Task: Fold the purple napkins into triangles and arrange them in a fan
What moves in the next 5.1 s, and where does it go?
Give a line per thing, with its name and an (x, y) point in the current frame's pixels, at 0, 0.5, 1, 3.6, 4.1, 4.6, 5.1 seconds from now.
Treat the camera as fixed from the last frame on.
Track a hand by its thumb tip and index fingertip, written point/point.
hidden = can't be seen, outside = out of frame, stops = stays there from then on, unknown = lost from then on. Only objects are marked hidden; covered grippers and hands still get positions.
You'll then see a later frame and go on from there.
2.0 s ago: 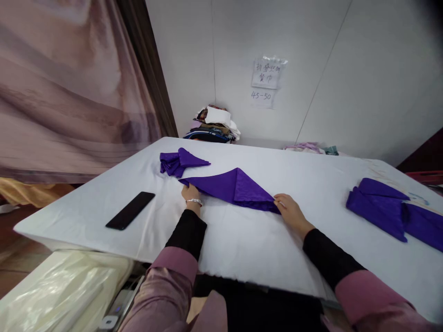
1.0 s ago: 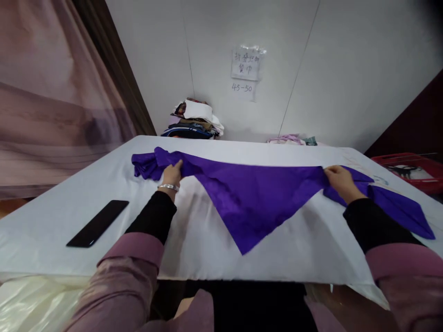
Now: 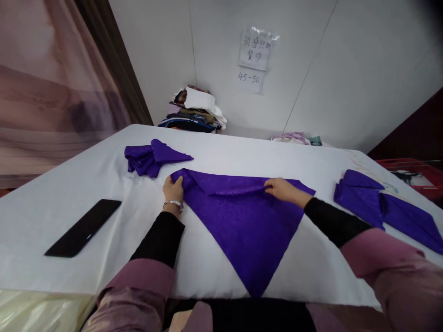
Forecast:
purple patterned napkin: (244, 217) (245, 211) (243, 210) (300, 176) (273, 224) (253, 212) (237, 199)
left hand: (182, 177)/(180, 174) (183, 175)/(179, 171) (173, 174)/(176, 180) (206, 176)/(205, 174) (180, 227)/(191, 223) (179, 241)/(194, 229) (183, 231)/(182, 234)
right hand: (267, 188)/(263, 189) (264, 174)/(259, 169) (275, 247)/(267, 229) unknown

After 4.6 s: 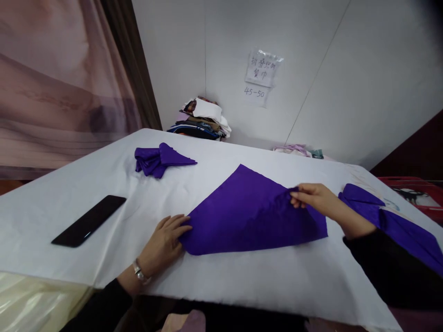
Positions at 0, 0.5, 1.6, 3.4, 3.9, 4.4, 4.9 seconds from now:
purple patterned napkin: (251, 217) (236, 204) (235, 203) (234, 195) (245, 194) stops
left hand: (177, 241)/(192, 231) (181, 231)/(181, 235) (178, 224)/(178, 228) unknown
right hand: (289, 196)/(293, 201) (247, 171)/(249, 172) (244, 167)/(245, 165) (303, 205)/(305, 197) (302, 206)/(303, 198) unknown

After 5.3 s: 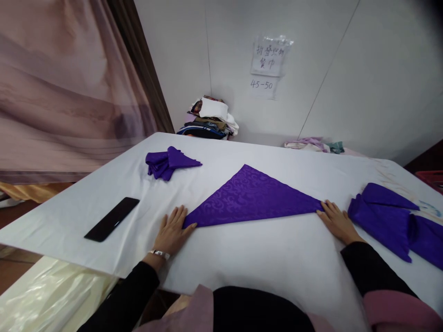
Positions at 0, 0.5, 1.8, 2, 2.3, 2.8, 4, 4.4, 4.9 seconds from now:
purple patterned napkin: (249, 198) (249, 200) (264, 211) (267, 220) (265, 222) (277, 211) stops
left hand: (194, 224)/(189, 209) (190, 219)/(187, 215) (260, 238)/(240, 243) (252, 226)/(243, 235) (239, 210)/(242, 219) (248, 195)/(244, 198) (244, 189)/(243, 189) (242, 188)/(242, 187) (248, 189)/(248, 184)
right hand: (319, 213)/(319, 203) (306, 211)/(306, 201) (241, 244)/(237, 249) (248, 252)/(247, 264) (268, 261)/(262, 267) (306, 203)/(306, 202) (315, 195)/(317, 196) stops

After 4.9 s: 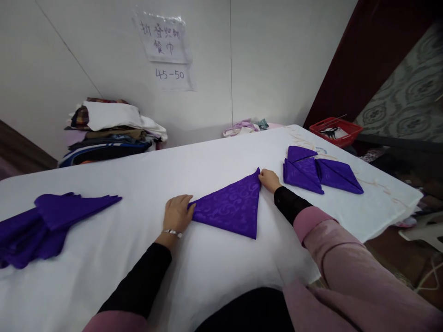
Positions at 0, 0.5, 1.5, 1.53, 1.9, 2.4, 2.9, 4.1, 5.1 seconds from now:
purple patterned napkin: (235, 207) (227, 204) (225, 204) (225, 203) (226, 204) (224, 205) (229, 206) (236, 207) (235, 206)
left hand: (195, 203)/(195, 197) (250, 232)/(246, 211) unknown
right hand: (261, 176)/(260, 177) (260, 175)/(259, 172) (245, 193)/(244, 181) (245, 191)/(245, 180) (249, 181)/(251, 172) (250, 181)/(252, 172) (252, 182)/(252, 173) stops

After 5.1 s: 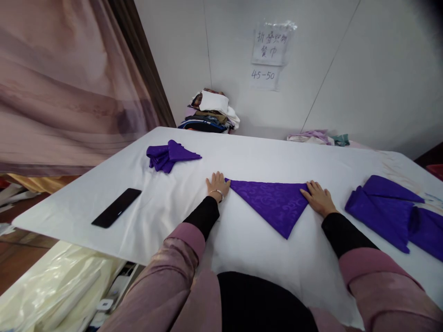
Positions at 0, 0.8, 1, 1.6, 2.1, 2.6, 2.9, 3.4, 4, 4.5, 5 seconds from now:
purple patterned napkin: (276, 202) (276, 202) (275, 202) (272, 200) (267, 195) (267, 195) (268, 196) (268, 194) (267, 194) (269, 195) (271, 195)
left hand: (229, 180)/(223, 173) (273, 198)/(264, 184) (257, 190)/(247, 178) (228, 175)/(221, 169) (296, 225)/(295, 206) (295, 230)/(295, 211) (296, 229)/(295, 211) unknown
right hand: (304, 192)/(303, 185) (303, 191)/(304, 183) (303, 191)/(305, 182) (302, 189)/(305, 182) (301, 188)/(305, 181) (304, 184)/(309, 179) (312, 179)/(316, 175) (286, 205)/(287, 192) (305, 186)/(310, 180) (305, 186)/(309, 178) (285, 223)/(287, 206)

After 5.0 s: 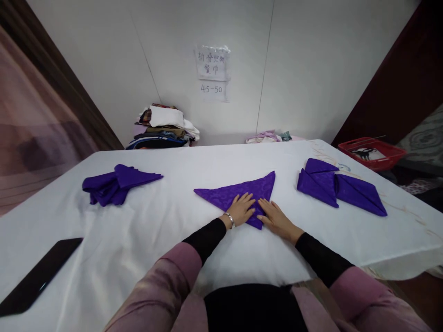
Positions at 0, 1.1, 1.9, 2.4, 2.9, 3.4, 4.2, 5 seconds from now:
purple patterned napkin: (241, 196) (240, 203) (239, 208) (243, 208) (244, 211) stops
left hand: (254, 209)/(256, 200) (199, 210)/(206, 208) (219, 191)/(216, 191) (239, 176)/(234, 179) (237, 178)/(235, 182) (238, 180)/(235, 183) (239, 181)/(243, 183) (233, 183)/(235, 184)
right hand: (258, 217)/(256, 201) (253, 239)/(250, 218) (275, 239)/(269, 235) (277, 236)/(276, 237) (278, 235)/(278, 240) (279, 236)/(279, 241) (279, 236)/(278, 232) (282, 234)/(279, 236)

